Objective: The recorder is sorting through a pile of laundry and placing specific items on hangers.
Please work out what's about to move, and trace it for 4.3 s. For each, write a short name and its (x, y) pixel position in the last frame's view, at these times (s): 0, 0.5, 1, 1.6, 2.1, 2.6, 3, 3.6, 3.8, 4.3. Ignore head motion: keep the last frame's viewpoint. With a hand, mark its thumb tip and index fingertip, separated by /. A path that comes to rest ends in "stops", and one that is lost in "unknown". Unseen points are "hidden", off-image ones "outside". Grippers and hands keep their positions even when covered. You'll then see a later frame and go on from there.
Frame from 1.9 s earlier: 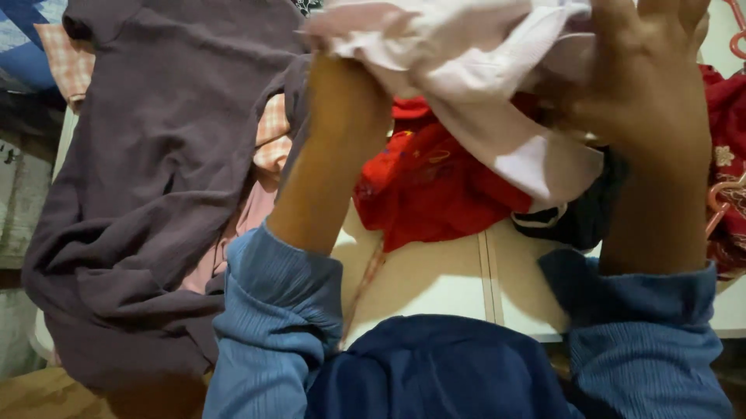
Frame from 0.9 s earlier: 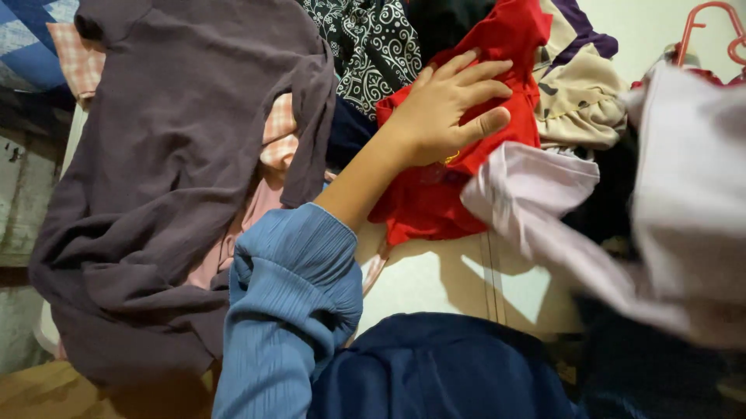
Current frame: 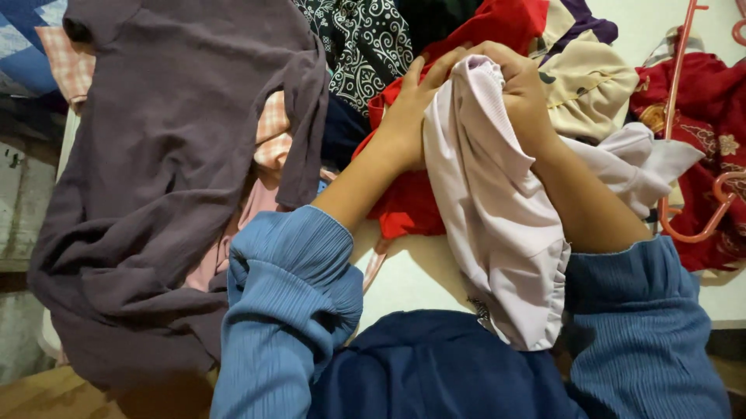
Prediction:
pale pink long-sleeved top: (501, 198) (500, 198) (551, 179) (359, 120) (242, 158) (453, 146) (440, 167) (426, 204) (425, 203) (440, 197)
left hand: (473, 132)/(484, 73) (471, 134)/(483, 75) (503, 166)/(523, 101) outside (68, 61)/(98, 26) (205, 139)/(172, 125) (344, 262)/(359, 186) (340, 249)/(363, 238) (348, 169)/(373, 168) (358, 177)/(370, 172)
right hand: (463, 78)/(462, 73) (463, 80)/(460, 75) (550, 51)/(546, 38) (456, 104)/(438, 116) (346, 233)/(312, 207) (618, 75)/(610, 66) (517, 60)/(519, 53) (559, 47)/(547, 45) (528, 80)/(521, 82) (589, 82)/(571, 71)

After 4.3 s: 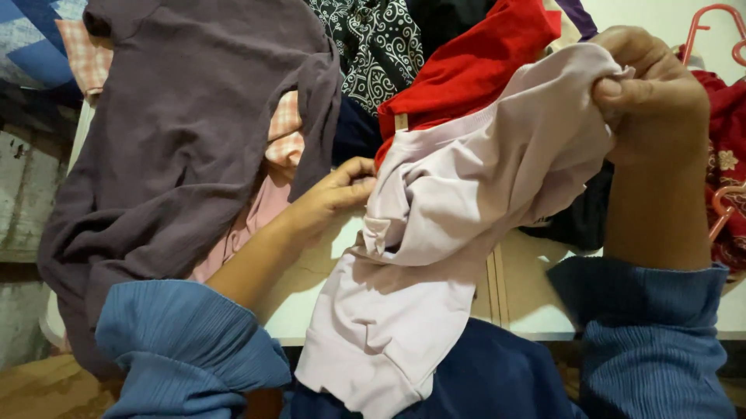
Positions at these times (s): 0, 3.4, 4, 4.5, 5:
pale pink long-sleeved top: (455, 204) (392, 190) (389, 192) stops
orange plastic hanger: (717, 126) hidden hidden (536, 60) (524, 124)
left hand: (372, 180)/(384, 175) (266, 117)/(246, 110) (263, 130)/(240, 107) (268, 121)/(260, 120) (272, 118)/(251, 114)

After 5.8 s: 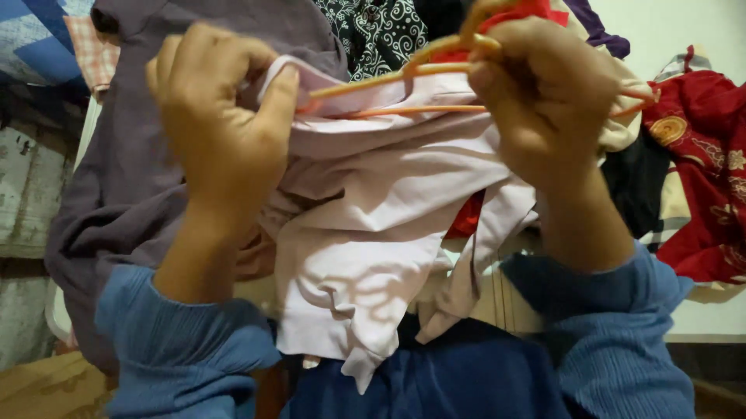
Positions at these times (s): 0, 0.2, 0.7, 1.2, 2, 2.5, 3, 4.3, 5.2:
pale pink long-sleeved top: (385, 198) (389, 190) (385, 193) (385, 190) (389, 194) (384, 199) (375, 170) (390, 153) (399, 171)
orange plastic hanger: (455, 81) (455, 61) (451, 71) (455, 39) (431, 80) (413, 79) (405, 35) (260, 5) (348, 34)
left hand: (285, 76)/(271, 83) (279, 43)/(272, 58) (308, 49)/(296, 63) (261, 71)/(265, 35) (339, 89)/(329, 77) (376, 95)/(325, 37) (247, 23)/(224, 24) (291, 58)/(255, 50) (296, 64)/(278, 36)
right hand: (473, 65)/(488, 62) (495, 33)/(497, 29) (490, 48)/(495, 35) outside/(560, 26) (454, 67)/(460, 63) (438, 71)/(448, 62) (499, 100)/(493, 91) (535, 16)/(560, 23) (593, 47)/(584, 41)

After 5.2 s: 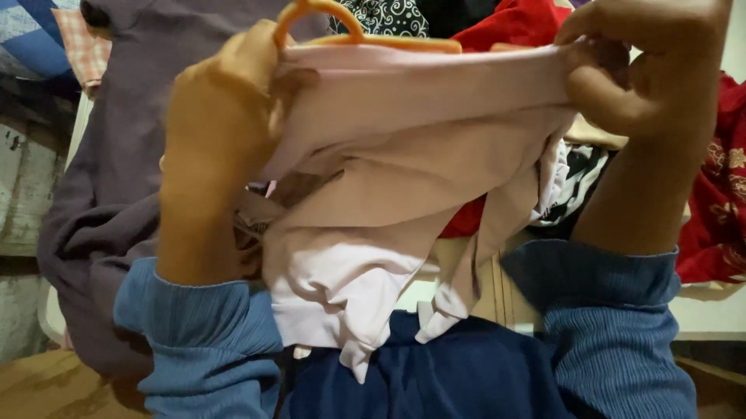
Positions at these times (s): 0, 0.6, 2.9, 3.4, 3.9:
pale pink long-sleeved top: (396, 175) (393, 168) (498, 97) (514, 107) (488, 107)
orange plastic hanger: (344, 37) (432, 17) hidden hidden hidden
left hand: (291, 68)/(272, 40) (350, 90)/(317, 20) (354, 171)/(333, 166) (392, 139)/(378, 98) (320, 115)/(345, 86)
right hand: (590, 49)/(581, 42) (492, 48)/(498, 55) unknown

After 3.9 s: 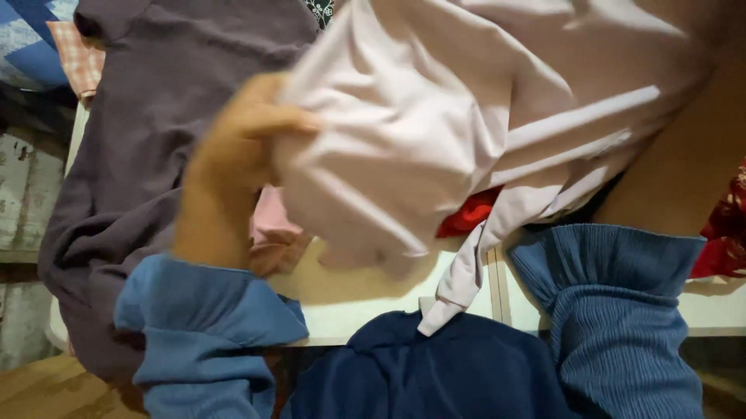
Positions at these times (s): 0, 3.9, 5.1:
pale pink long-sleeved top: (478, 111) (184, 218) (172, 179)
orange plastic hanger: hidden (240, 56) (172, 48)
left hand: (309, 124)/(333, 94) (214, 218)/(194, 156) (348, 243)/(370, 229)
right hand: (696, 130)/(697, 128) (326, 69)/(346, 55) (417, 315)/(387, 268)

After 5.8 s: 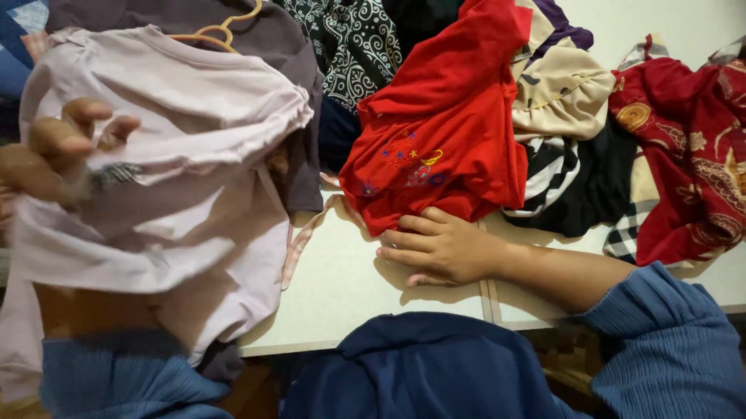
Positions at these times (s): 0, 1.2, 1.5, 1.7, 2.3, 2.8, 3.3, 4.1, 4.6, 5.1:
pale pink long-sleeved top: (163, 186) (141, 185) stops
red shirt with colorful embroidery: (449, 122) (449, 122) (449, 122) (449, 122) (449, 122) (449, 122) (449, 122) (449, 122) (444, 127) (430, 150)
left hand: (43, 198)/(91, 170) (268, 150)/(265, 113) (271, 151)/(265, 113) (271, 152)/(264, 115) (270, 152)/(263, 117) (271, 153)/(261, 117) (270, 156)/(262, 119) (326, 193)/(333, 158) (326, 195)/(332, 163) (365, 238)/(403, 247)
right hand: (408, 284)/(381, 249) (405, 283)/(384, 252) (405, 281)/(383, 253) (404, 281)/(383, 252) (403, 280)/(382, 254) (403, 274)/(382, 254) (408, 282)/(378, 258) (411, 234)/(407, 181) (419, 209)/(426, 199) (402, 341)/(403, 335)

